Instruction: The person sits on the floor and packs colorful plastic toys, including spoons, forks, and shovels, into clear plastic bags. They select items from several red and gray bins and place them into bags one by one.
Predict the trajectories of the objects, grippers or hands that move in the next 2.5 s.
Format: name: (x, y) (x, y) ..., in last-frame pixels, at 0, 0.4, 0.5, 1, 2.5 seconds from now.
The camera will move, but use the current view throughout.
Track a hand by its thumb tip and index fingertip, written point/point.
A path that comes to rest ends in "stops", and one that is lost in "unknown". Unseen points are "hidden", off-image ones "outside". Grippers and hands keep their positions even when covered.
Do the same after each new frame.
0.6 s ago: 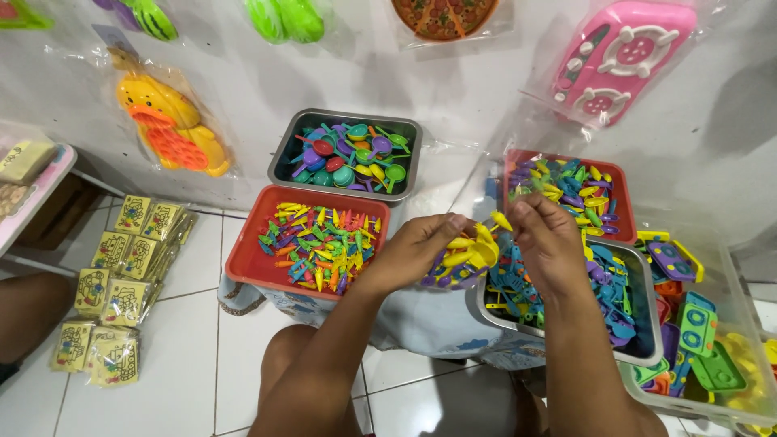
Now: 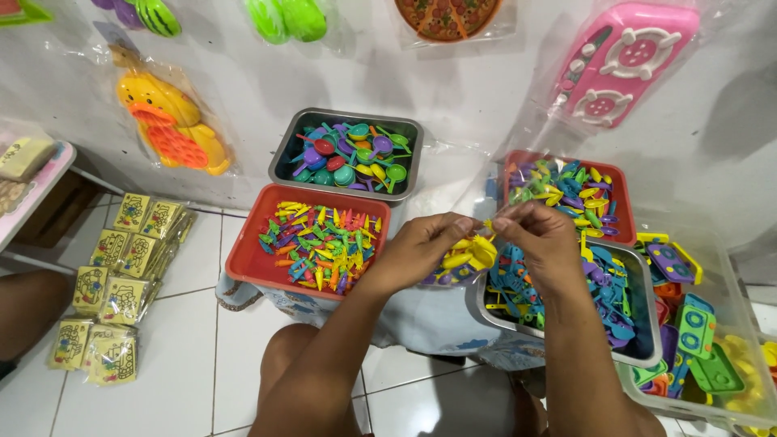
clear plastic bag of colorful toys: (478, 233) (477, 228) (476, 228) (476, 227) (469, 216)
left hand: (466, 222)/(480, 230) (482, 258)/(475, 227) (484, 254)/(474, 230) (475, 249)/(468, 230) (466, 245)/(464, 218)
right hand: (495, 221)/(500, 219) (494, 216)/(499, 213) (491, 217)/(496, 214) (497, 211)/(495, 215) (482, 236)/(496, 205)

